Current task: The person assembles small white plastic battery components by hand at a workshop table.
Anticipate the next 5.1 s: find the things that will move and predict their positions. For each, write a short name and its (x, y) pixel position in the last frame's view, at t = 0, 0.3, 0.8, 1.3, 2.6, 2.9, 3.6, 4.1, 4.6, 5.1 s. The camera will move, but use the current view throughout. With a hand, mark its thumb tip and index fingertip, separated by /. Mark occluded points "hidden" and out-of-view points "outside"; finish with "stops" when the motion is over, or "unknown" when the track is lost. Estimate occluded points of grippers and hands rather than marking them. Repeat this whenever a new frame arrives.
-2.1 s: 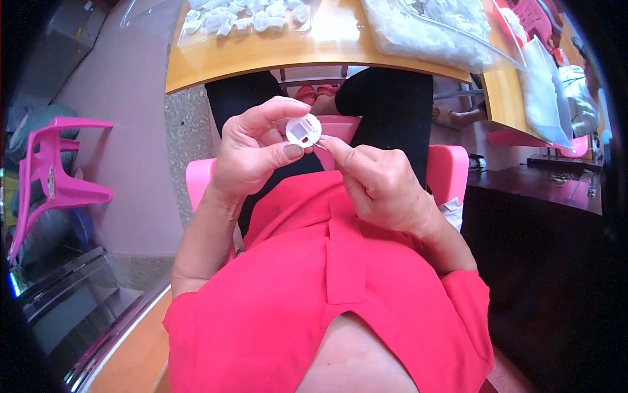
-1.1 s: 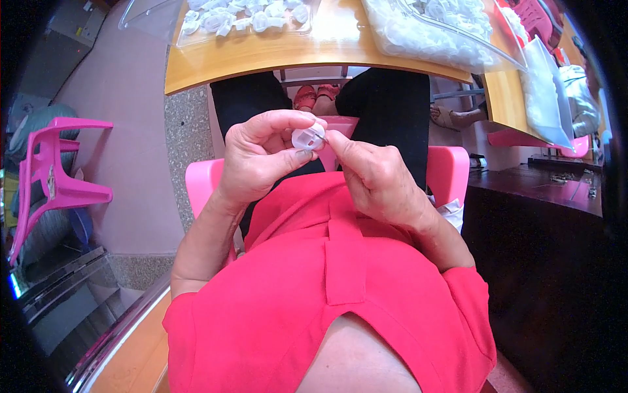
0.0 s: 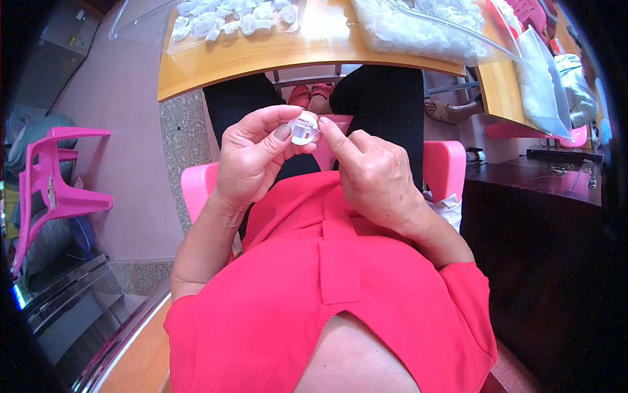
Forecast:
round white plastic battery component: (304, 129) (305, 131) (309, 141) (316, 152) (313, 145) (315, 151) (301, 126) (302, 127) (307, 133) (311, 141)
thin metal hand tool: (317, 130) (318, 132) (318, 139) (324, 151) (322, 144) (325, 150) (314, 131) (313, 133) (314, 139) (317, 139)
left hand: (284, 129)/(298, 108) (289, 133)/(300, 112) (299, 141)/(308, 123) (308, 152)/(317, 138) (301, 144)/(311, 127) (305, 149)/(315, 132) (290, 132)/(297, 105) (294, 135)/(299, 108) (302, 139)/(304, 117) (310, 141)/(312, 129)
right hand: (345, 161)/(330, 122) (344, 163)/(330, 124) (347, 163)/(332, 129) (345, 165)/(340, 140) (348, 162)/(338, 133) (354, 168)/(342, 148) (334, 156)/(324, 136) (333, 162)/(323, 130) (336, 162)/(329, 138) (334, 159)/(337, 148)

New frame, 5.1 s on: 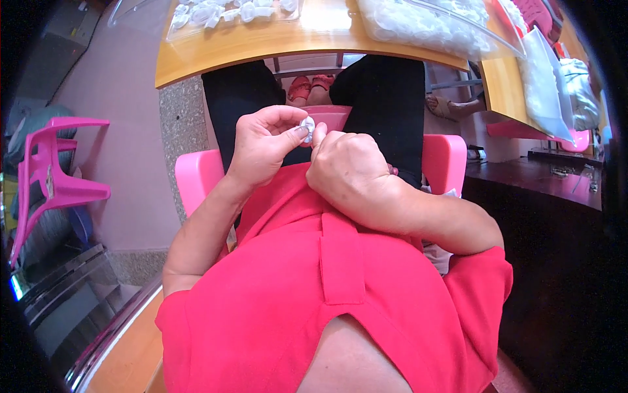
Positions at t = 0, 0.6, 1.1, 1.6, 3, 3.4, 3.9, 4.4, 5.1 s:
round white plastic battery component: (307, 129) (300, 120) (303, 127) (304, 126) (287, 96) hidden hidden hidden hidden
round white plastic battery component: hidden hidden hidden hidden hidden hidden hidden outside (302, 122)
thin metal hand tool: (313, 127) (317, 127) (313, 132) (313, 131) (326, 110) (333, 131) (334, 131) (339, 129) (319, 96)
left hand: (307, 128)/(308, 117) (288, 117)/(300, 102) (293, 120)/(305, 111) (298, 117)/(309, 111) (274, 84)/(283, 76) outside outside outside (300, 129)/(309, 100)
right hand: (330, 148)/(334, 136) (354, 155)/(334, 123) (341, 150)/(332, 127) (342, 148)/(338, 130) (362, 140)/(348, 113) (358, 151)/(348, 135) (349, 147)/(347, 141) (355, 144)/(349, 136) (320, 120)/(308, 105)

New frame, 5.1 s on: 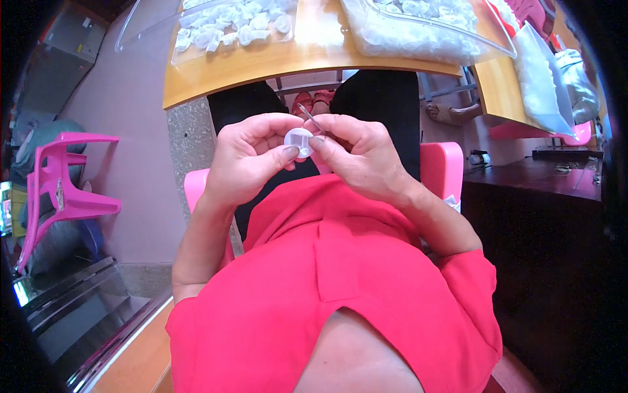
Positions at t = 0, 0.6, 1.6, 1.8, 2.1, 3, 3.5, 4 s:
thin metal hand tool: (312, 119) (311, 131) (309, 154) (309, 151) (309, 146) (311, 142) (311, 140) (313, 146)
left hand: (296, 150)/(304, 123) (290, 159)/(298, 131) (292, 168)/(291, 131) (293, 167)/(293, 131) (296, 162)/(296, 131) (284, 142)/(296, 121) (285, 144)/(296, 123) (296, 150)/(302, 131)
right hand: (314, 142)/(303, 127) (314, 150)/(304, 143) (337, 174)/(314, 143) (338, 171)/(313, 144) (334, 173)/(314, 141) (340, 173)/(322, 135) stops

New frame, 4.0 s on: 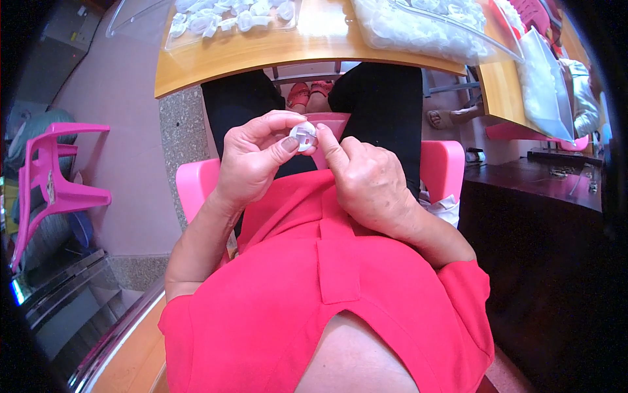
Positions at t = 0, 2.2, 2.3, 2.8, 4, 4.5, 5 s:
thin metal hand tool: (314, 137) (310, 138) (311, 138) hidden (310, 150) (309, 152) (309, 137)
left hand: (296, 141)/(304, 121) (298, 140)/(300, 118) (299, 140)/(300, 119) (306, 138)/(309, 126) (293, 134)/(308, 131) (299, 138)/(310, 135) (295, 130)/(308, 124)
right hand: (341, 164)/(325, 128) (335, 166)/(323, 133) (335, 165)/(324, 133) (331, 157)/(324, 133) (344, 165)/(326, 137) (338, 162)/(330, 140) (338, 155)/(331, 131)

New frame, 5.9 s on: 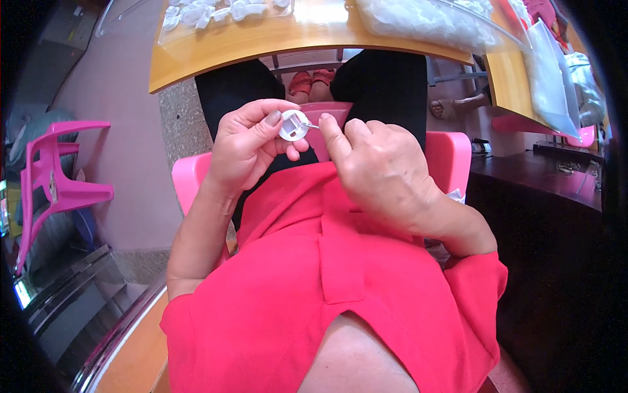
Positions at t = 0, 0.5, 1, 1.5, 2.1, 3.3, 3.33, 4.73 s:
round white plastic battery component: (292, 126) (297, 127) (297, 125) (302, 131) (274, 21) hidden hidden hidden
thin metal hand tool: (313, 127) (311, 129) (312, 128) (310, 137) (337, 101) (342, 121) (341, 121) (310, 98)
left hand: (276, 115)/(297, 106) (280, 121)/(298, 109) (283, 113)/(302, 111) (292, 121)/(306, 116) (259, 31)/(271, 15) outside outside (279, 121)/(296, 88)
right hand: (352, 153)/(335, 118) (340, 154)/(334, 125) (350, 157)/(337, 136) (347, 161)/(336, 137) (371, 134)/(359, 103) (360, 141)/(358, 135) (360, 140)/(357, 134) (327, 126)/(318, 99)

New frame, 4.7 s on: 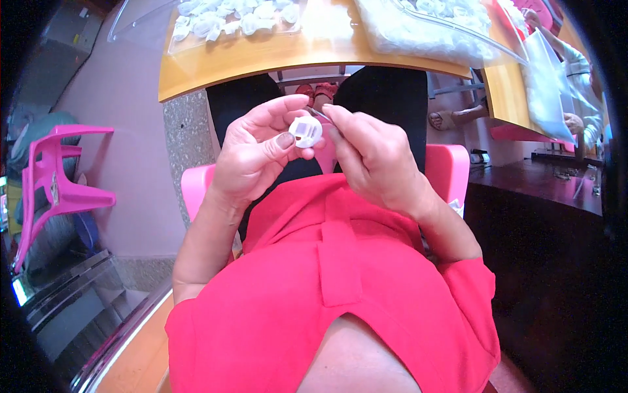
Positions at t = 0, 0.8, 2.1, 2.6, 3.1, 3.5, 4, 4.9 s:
round white plastic battery component: (305, 132) (304, 133) (306, 133) (311, 143) (322, 155) (306, 126) (306, 126) (309, 133)
thin metal hand tool: (320, 115) (318, 143) (320, 134) (321, 142) (330, 154) (322, 129) (318, 130) (317, 138)
left hand: (292, 136)/(307, 105) (290, 145)/(296, 118) (291, 141)/(302, 109) (300, 153)/(310, 122) (314, 163)/(325, 139) (301, 136)/(303, 106) (303, 138)/(303, 106) (312, 144)/(311, 119)
right hand: (335, 142)/(327, 116) (344, 166)/(325, 132) (350, 166)/(334, 129) (354, 168)/(335, 135) (367, 174)/(346, 152) (348, 156)/(331, 136) (336, 161)/(327, 132) (338, 161)/(332, 132)

